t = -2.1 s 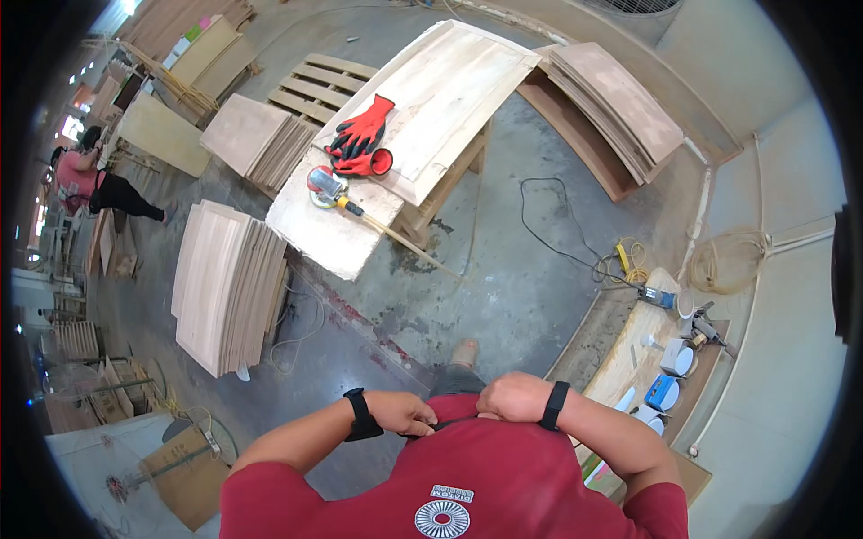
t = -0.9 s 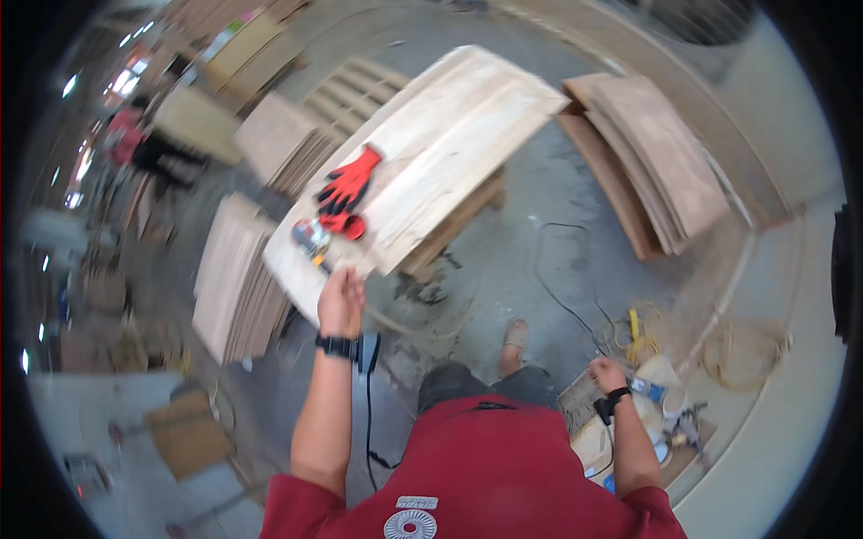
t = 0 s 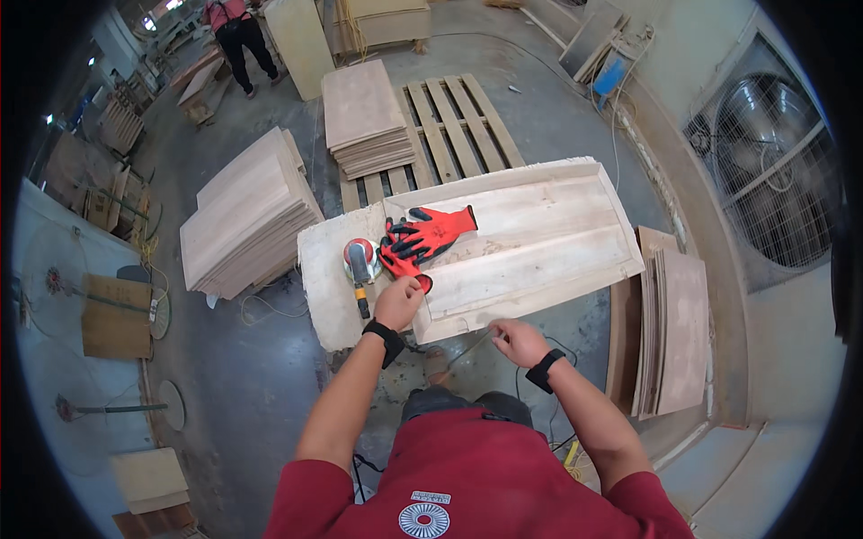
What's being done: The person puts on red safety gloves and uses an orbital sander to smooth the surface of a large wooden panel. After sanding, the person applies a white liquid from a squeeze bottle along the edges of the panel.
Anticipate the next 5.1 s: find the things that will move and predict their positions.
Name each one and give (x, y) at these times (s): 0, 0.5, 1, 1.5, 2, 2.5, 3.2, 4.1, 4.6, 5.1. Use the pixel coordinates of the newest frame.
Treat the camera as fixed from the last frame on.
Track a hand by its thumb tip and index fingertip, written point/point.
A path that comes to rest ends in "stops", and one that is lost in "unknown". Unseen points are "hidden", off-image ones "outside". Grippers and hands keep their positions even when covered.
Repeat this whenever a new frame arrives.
red and black glove: (434, 232) (430, 234) (508, 278) (543, 267) (545, 266) (554, 250) (533, 237) (579, 188) (540, 245) (472, 263)
left hand: (420, 292)/(415, 290) (431, 330)/(426, 329) (520, 295)/(511, 287) (525, 291)/(529, 300) (553, 283)/(553, 294) (563, 283)/(553, 291) (558, 281)/(554, 283) (557, 230)/(548, 231) (505, 242)/(507, 249) (448, 251)/(454, 255)
right hand: (496, 341)/(492, 327) (468, 234)/(465, 223) (511, 288)/(507, 283) (545, 304)/(541, 294) (544, 294)/(542, 289) (540, 268)/(531, 257) (511, 245)/(500, 235) (532, 195)/(526, 153) (544, 264)/(528, 240) (536, 293)/(522, 261)

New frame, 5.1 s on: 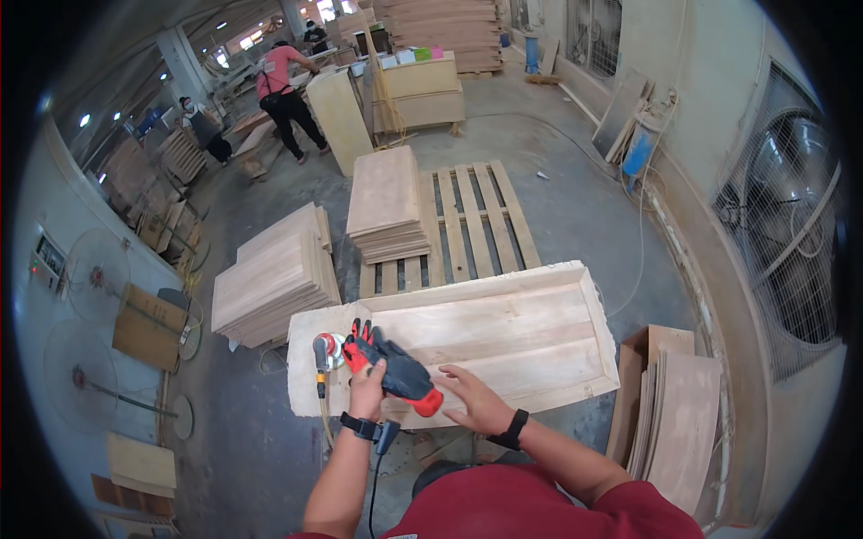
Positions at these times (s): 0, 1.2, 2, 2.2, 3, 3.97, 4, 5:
red and black glove: (401, 373) (459, 386) (456, 378) (449, 356) (412, 345) (421, 369) (418, 368) (395, 346)
left hand: (381, 359)/(389, 363) (426, 378)/(426, 376) (453, 394)/(455, 379) (449, 397)/(453, 399) (421, 363)/(428, 364) (421, 358)/(438, 353) (418, 356)/(435, 350) (393, 326)/(397, 302)
right hand: (447, 411)/(433, 381) (463, 382)/(455, 370) (463, 375)/(468, 373) (447, 372)/(452, 370) (445, 373)/(456, 371) (418, 390)/(423, 387) (418, 393)/(424, 390) (427, 397)/(429, 393)

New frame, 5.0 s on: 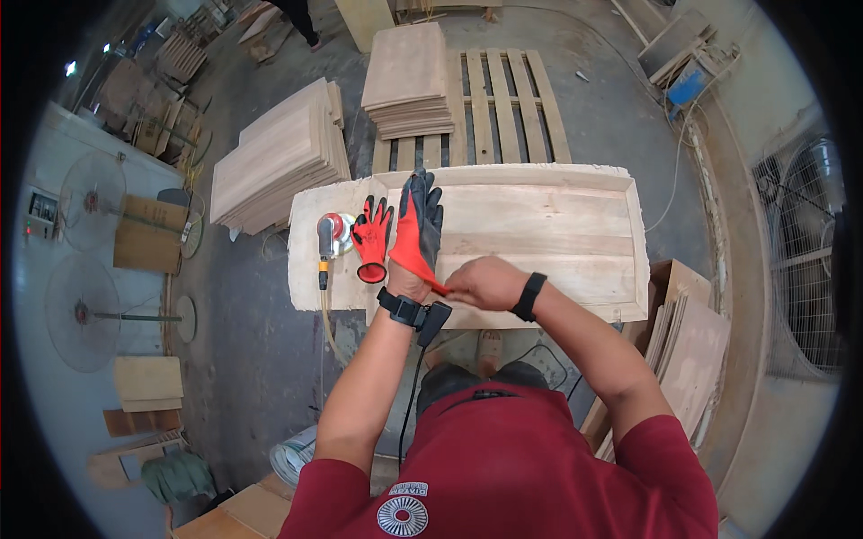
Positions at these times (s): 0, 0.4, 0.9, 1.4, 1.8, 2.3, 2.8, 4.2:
red and black glove: (418, 232) (415, 219) (409, 228) (398, 223) hidden hidden hidden hidden
left hand: (419, 206)/(424, 176) (433, 216)/(432, 187) (416, 207)/(418, 186) (440, 215)/(415, 183) (368, 189)/(399, 167) (327, 182)/(372, 134) (328, 179)/(379, 126) (324, 300)/(330, 294)
right hand: (451, 297)/(452, 292) (429, 279)/(436, 268) (430, 296)/(435, 290) (417, 268)/(431, 263) (436, 242)/(433, 246) (423, 283)/(428, 293) (427, 268)/(420, 264) (386, 268)/(384, 253)

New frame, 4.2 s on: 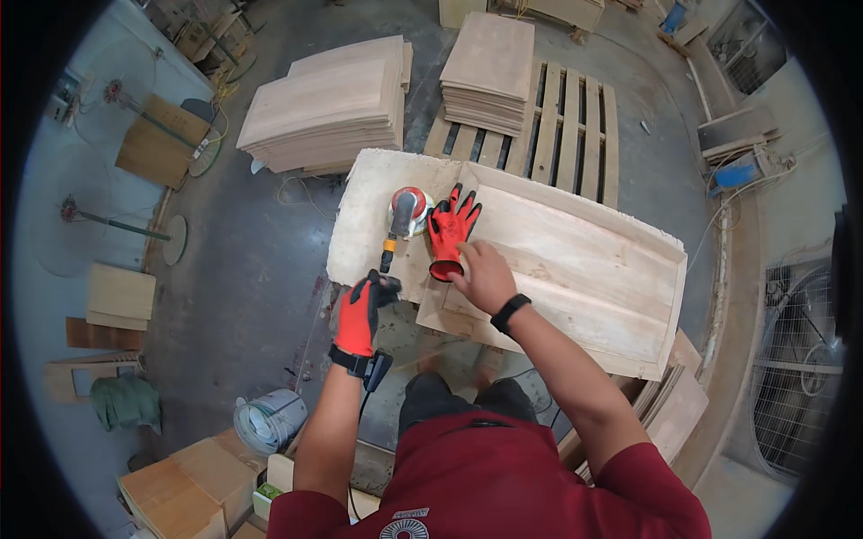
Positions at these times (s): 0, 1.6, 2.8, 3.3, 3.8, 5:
red and black glove: (450, 232) (626, 437) (683, 477) (661, 476) (660, 461) hidden
left hand: (380, 283)/(388, 276) (562, 443)/(559, 429) (583, 443)/(587, 433) (587, 441)/(605, 427) (614, 428)/(607, 413) (605, 423)/(605, 407)
right hand: (462, 269)/(463, 252) (588, 405)/(595, 394) (682, 426)/(702, 402) (649, 409)/(669, 394) (614, 405)/(647, 376) (678, 389)/(685, 362)

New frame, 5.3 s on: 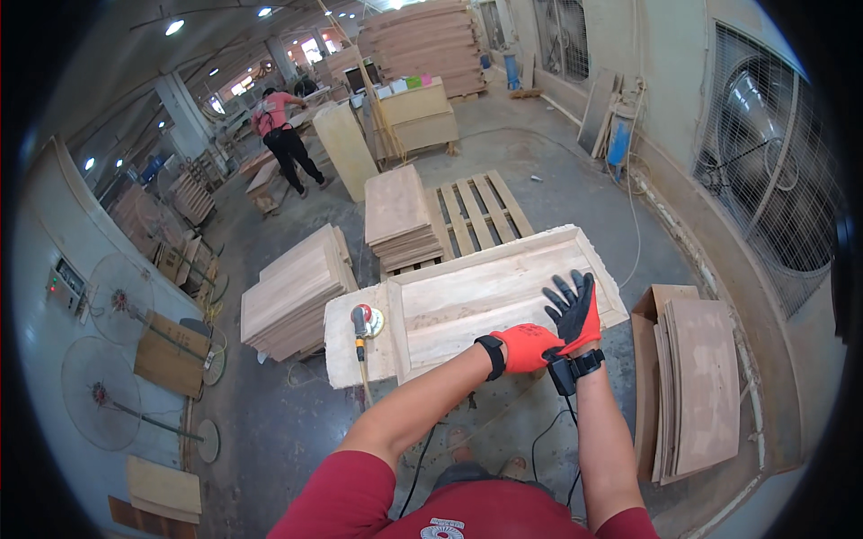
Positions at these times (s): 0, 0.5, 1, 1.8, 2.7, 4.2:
orbital sander: (364, 322) (364, 322) (364, 322) (364, 322) (364, 322) (482, 309)
left hand: (552, 360)/(559, 356) (541, 365)/(556, 357) (526, 320)/(533, 314) (548, 398)/(546, 387) (343, 342)/(349, 343) (365, 347)/(352, 329)
right hand: (590, 279)/(572, 271) (584, 281)/(562, 273) (574, 309)/(568, 291) (531, 373)/(536, 342) (446, 331)/(445, 329) (487, 322)/(497, 299)

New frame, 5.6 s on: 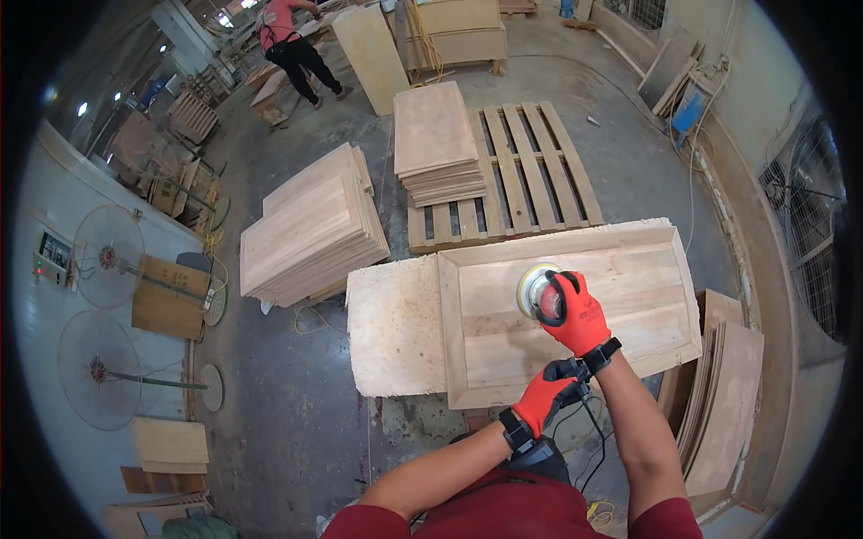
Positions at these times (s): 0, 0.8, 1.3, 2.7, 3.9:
orbital sander: (543, 295) (566, 310) (570, 334) (513, 324) (513, 326)
left hand: (574, 376)/(578, 366) (540, 350)/(554, 351) (430, 297)/(454, 300) (418, 324)/(441, 326) (450, 299)/(465, 299)
right hand: (545, 318)/(556, 276) (561, 321)/(580, 286) (569, 344)/(587, 311) (516, 346)/(530, 303) (440, 397)/(439, 387)

